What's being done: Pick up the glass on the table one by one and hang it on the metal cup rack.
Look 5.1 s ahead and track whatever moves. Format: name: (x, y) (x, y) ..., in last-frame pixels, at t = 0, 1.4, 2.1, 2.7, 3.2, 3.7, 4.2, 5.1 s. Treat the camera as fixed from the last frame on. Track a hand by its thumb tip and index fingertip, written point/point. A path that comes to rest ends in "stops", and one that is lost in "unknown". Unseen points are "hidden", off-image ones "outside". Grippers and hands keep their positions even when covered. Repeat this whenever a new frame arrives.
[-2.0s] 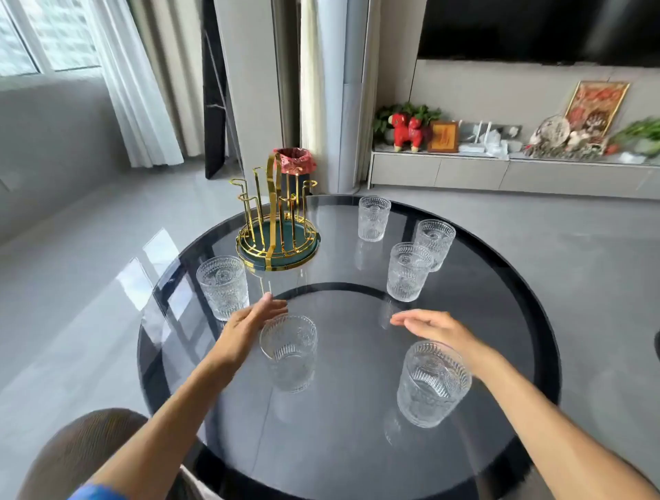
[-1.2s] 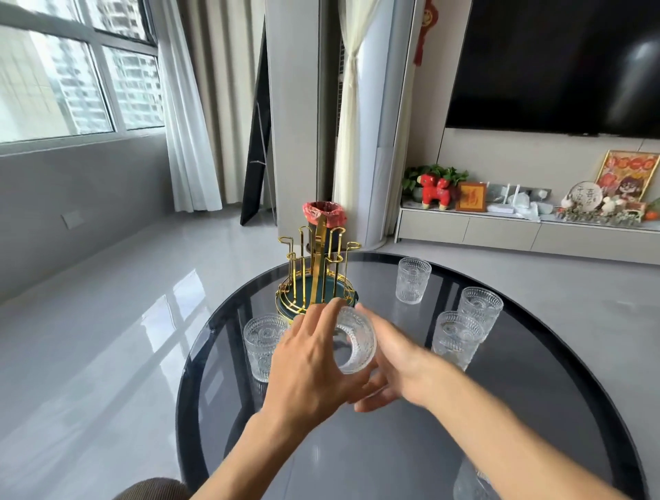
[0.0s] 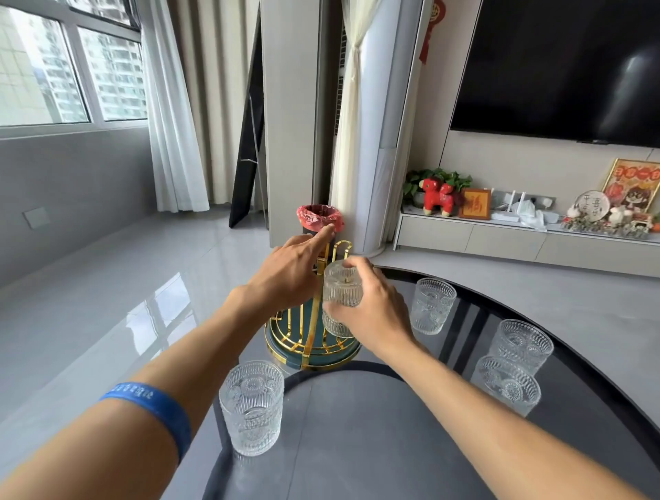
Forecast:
clear ribbed glass: (253, 407) (285, 399) (414, 252) (369, 254) (365, 283) (376, 292) stops
clear ribbed glass: outside outside outside outside outside outside outside (367, 391)
left hand: (304, 275)/(329, 222) (314, 444)/(262, 368) (324, 244)/(328, 258) (332, 230)/(324, 246) (334, 237)/(330, 242) (385, 353)/(377, 304) outside (370, 420)/(341, 376)
right hand: (326, 303)/(343, 270) (322, 359)/(306, 402) (406, 229)/(431, 229) (353, 259)/(369, 225) (365, 293)/(361, 256) (458, 351)/(451, 310) outside/(508, 470) (406, 408)/(399, 372)

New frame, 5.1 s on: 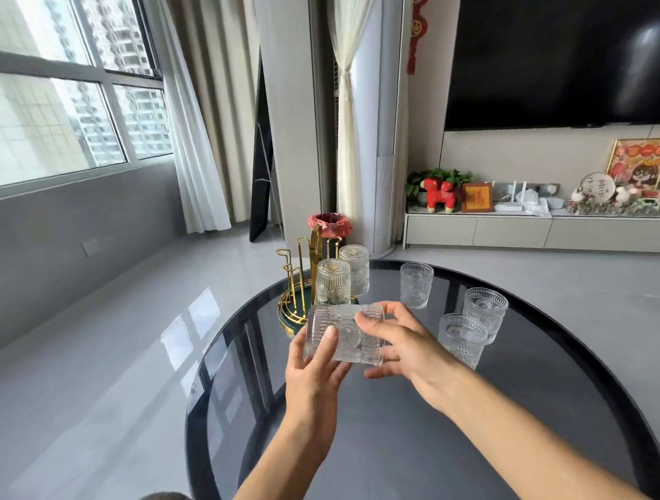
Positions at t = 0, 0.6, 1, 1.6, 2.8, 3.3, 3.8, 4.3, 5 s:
clear ribbed glass: (345, 333) (275, 263) (290, 269) (291, 288) stops
clear ribbed glass: (461, 341) (461, 341) (461, 341) (461, 341) (455, 348) (403, 341) (336, 307) (253, 260) (271, 241)
left hand: (338, 338)/(324, 321) (287, 260)/(255, 236) (305, 269)/(279, 240) (302, 286)/(288, 262) (376, 331)/(371, 276) (379, 316)/(368, 311) (322, 272)/(345, 280) (251, 246)/(257, 248) (283, 240)/(263, 223)
right hand: (349, 318)/(361, 313) (326, 247)/(311, 233) (327, 245)/(315, 245) (331, 258)/(313, 238) (442, 345)/(464, 314) (400, 318)/(419, 325) (332, 340)/(351, 293) (307, 273)/(312, 247) (308, 239)/(304, 224)

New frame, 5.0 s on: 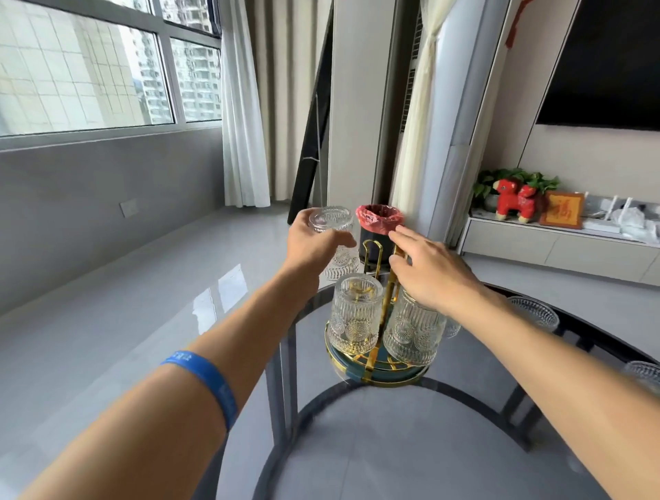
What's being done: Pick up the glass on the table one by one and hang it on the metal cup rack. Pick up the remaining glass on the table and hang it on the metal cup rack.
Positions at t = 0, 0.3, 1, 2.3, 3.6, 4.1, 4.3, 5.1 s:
clear ribbed glass: (334, 242) (339, 264) (351, 268) stops
clear ribbed glass: (643, 378) (643, 378) (643, 378) (645, 400) (533, 365) (340, 212) (341, 213) (376, 238)
left hand: (352, 245)/(325, 215) (357, 267)/(338, 240) (387, 241)/(348, 196) outside/(628, 414) (543, 379)/(504, 334) (353, 208)/(310, 189) (354, 209)/(310, 187) (377, 245)/(373, 212)
right hand: (392, 249)/(385, 225) (390, 252)/(386, 225) (404, 277)/(421, 220) outside (586, 366)/(537, 340) (398, 258)/(396, 231) (408, 253)/(397, 249) (416, 275)/(392, 239)

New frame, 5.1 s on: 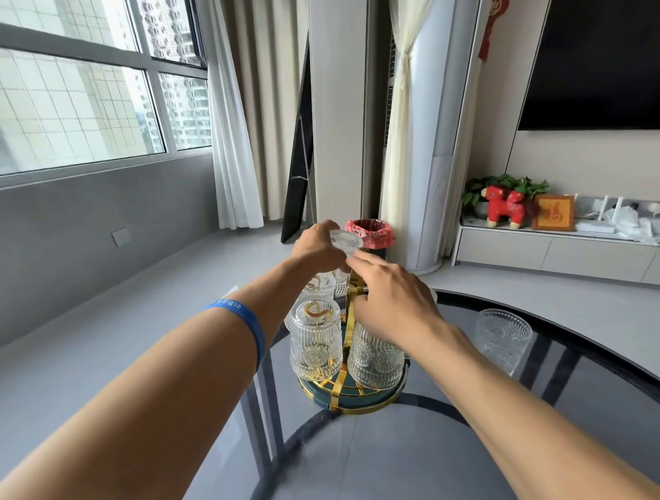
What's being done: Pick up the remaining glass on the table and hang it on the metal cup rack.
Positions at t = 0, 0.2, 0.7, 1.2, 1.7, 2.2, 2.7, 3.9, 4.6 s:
clear ribbed glass: (341, 258) (337, 275) (337, 270) (337, 270) (337, 270) (337, 270) (337, 270) hidden hidden
clear ribbed glass: (501, 340) (501, 340) (501, 340) (501, 340) (501, 340) (497, 339) (519, 373) (453, 242) (385, 270)
left hand: (341, 264)/(338, 232) (346, 279)/(337, 255) (335, 260)/(328, 236) (486, 468)/(488, 408) (536, 408)/(464, 349) (521, 369)/(470, 335) (539, 418)/(501, 378) (363, 268)/(376, 247) (356, 254)/(366, 258)
right hand: (368, 296)/(346, 260) (368, 296)/(346, 254) (373, 295)/(371, 247) outside/(580, 469) outside/(560, 475) outside/(554, 479) outside/(555, 477) (478, 212)/(468, 229) (377, 270)/(383, 254)

